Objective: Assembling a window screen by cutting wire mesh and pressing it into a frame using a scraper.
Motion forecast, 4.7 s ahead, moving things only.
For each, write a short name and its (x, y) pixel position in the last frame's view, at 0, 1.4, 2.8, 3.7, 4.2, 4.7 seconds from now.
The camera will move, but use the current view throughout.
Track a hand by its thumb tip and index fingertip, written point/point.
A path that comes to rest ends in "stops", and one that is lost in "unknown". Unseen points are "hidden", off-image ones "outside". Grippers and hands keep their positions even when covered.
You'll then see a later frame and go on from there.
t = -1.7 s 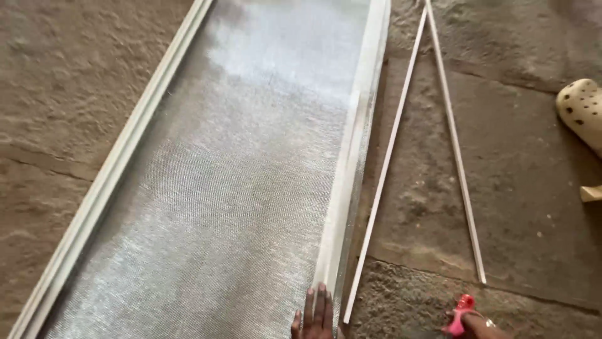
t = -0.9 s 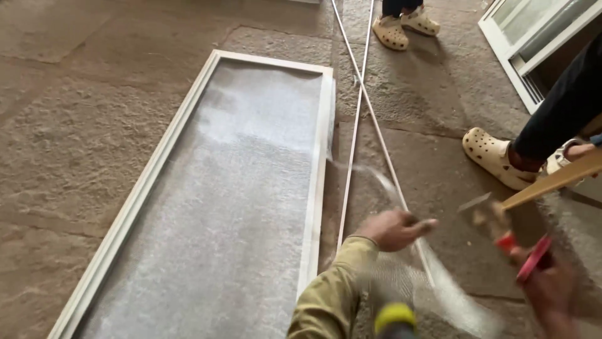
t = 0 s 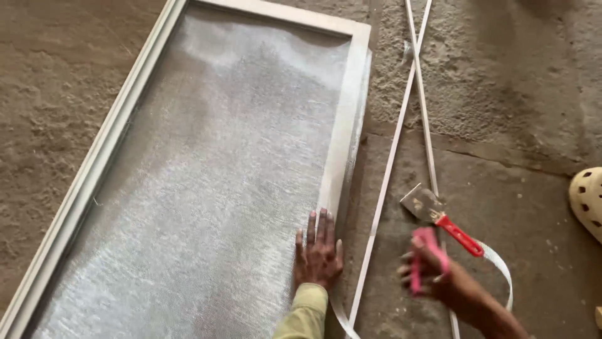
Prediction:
pink-handled scissors: (425, 256) (329, 236) (327, 215) (335, 195) (340, 176) (346, 156)
left hand: (339, 242)/(328, 213) (335, 270)/(335, 245) (345, 278)/(339, 249) (344, 276)/(340, 242) (347, 277)/(340, 243) (353, 277)/(345, 245)
right hand: (423, 242)/(410, 254) (315, 243)/(318, 265) (311, 225)/(318, 242) (322, 196)/(328, 215) (325, 181)/(332, 194) (332, 157)/(338, 175)

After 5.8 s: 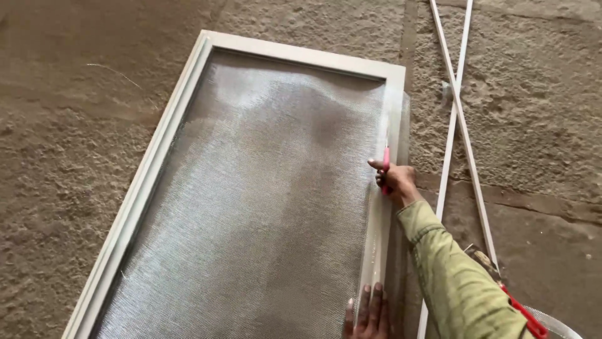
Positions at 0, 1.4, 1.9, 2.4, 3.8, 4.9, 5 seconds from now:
pink-handled scissors: (387, 153) (392, 115) (393, 104) (475, 217) (460, 249) outside outside
narrow strip of wire mesh: (555, 325) (555, 325) (555, 325) (555, 325) hidden (228, 293) (198, 297)
right hand: (371, 163)/(377, 170) (377, 111)/(387, 126) (382, 118)/(379, 121) (472, 237)/(490, 252) (434, 271)/(429, 264) outside outside

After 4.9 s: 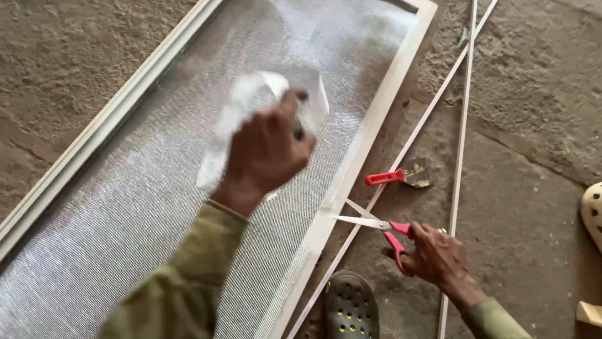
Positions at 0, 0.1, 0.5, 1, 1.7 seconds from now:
pink-handled scissors: (384, 226) (382, 218) (434, 204) (391, 185) (401, 166)
narrow strip of wire mesh: (263, 108) (250, 83) (187, 109) (298, 14) (146, 8)
left hand: (302, 130)/(301, 99) (301, 96)/(298, 70) (272, 2)/(239, 33) (411, 11)/(361, 43) (297, 45)/(285, 18)
right hand: (384, 254)/(412, 238) (382, 245)/(409, 228) (430, 230)/(454, 218) (401, 207)/(421, 189) (405, 185)/(423, 189)

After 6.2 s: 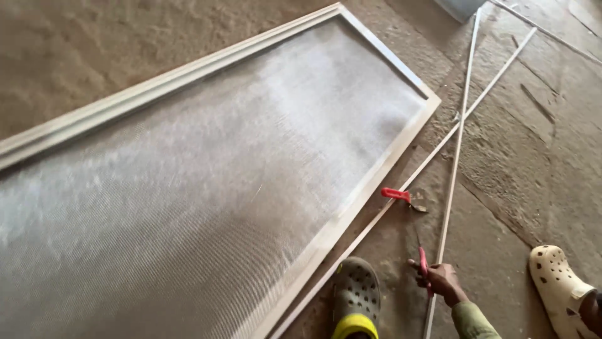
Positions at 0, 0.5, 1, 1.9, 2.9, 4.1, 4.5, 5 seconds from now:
pink-handled scissors: (421, 252) (407, 215) (332, 143) (453, 103) hidden (470, 117) (459, 129) (459, 132)
red-handled scraper: (405, 198) (405, 198) (425, 223) (574, 197) (438, 110) (432, 119) stops
right hand: (414, 263)/(419, 276) (388, 233)/(377, 239) (445, 223)/(446, 200) outside/(583, 188) (441, 102)/(444, 102) (435, 119)/(438, 114) (428, 127)/(427, 116) (429, 126)/(430, 118)

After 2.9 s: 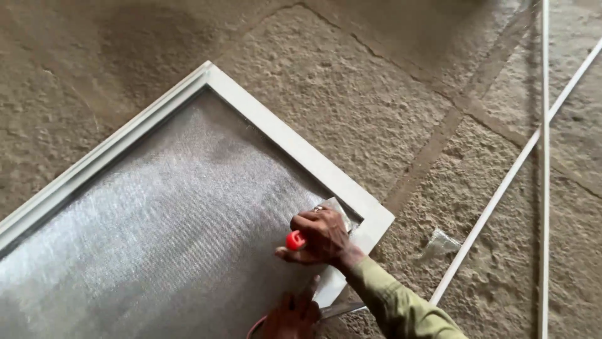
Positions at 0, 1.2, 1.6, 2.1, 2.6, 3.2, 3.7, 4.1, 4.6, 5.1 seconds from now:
pink-handled scissors: hidden (321, 306) (316, 307) (313, 315) (323, 319) (445, 245) (419, 150) stops
red-handled scraper: (315, 226) (315, 233) (319, 224) (321, 228) (448, 301) (559, 334) (499, 241) (475, 161) (366, 159) (367, 169)
right hand: (278, 252)/(301, 234) (283, 272)/(299, 248) (292, 263)/(295, 239) (287, 269)/(295, 247) (404, 297)/(408, 275) (527, 316)/(531, 295) (455, 261)/(439, 221) (439, 181)/(430, 162) (365, 128)/(353, 137) (361, 136)/(349, 149)

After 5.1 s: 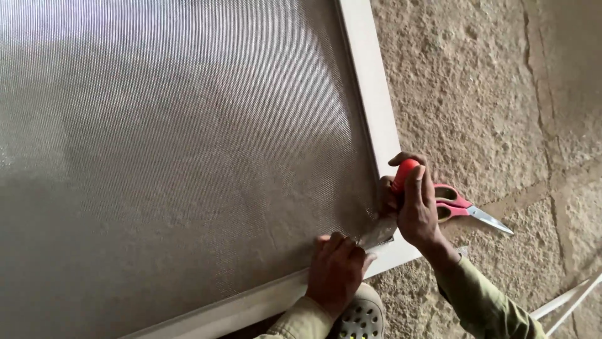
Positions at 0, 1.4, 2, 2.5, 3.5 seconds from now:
red-handled scraper: (393, 202) (378, 210) (360, 218) (359, 212) (314, 242)
left hand: (375, 262)/(360, 259) (330, 300)/(324, 270) (329, 279)/(327, 281) (334, 279)/(316, 252) (304, 287)/(297, 294)
right hand: (422, 165)/(394, 162) (405, 158)/(376, 164) (376, 168)/(362, 183) (372, 158)/(355, 179) (313, 190)/(307, 206)

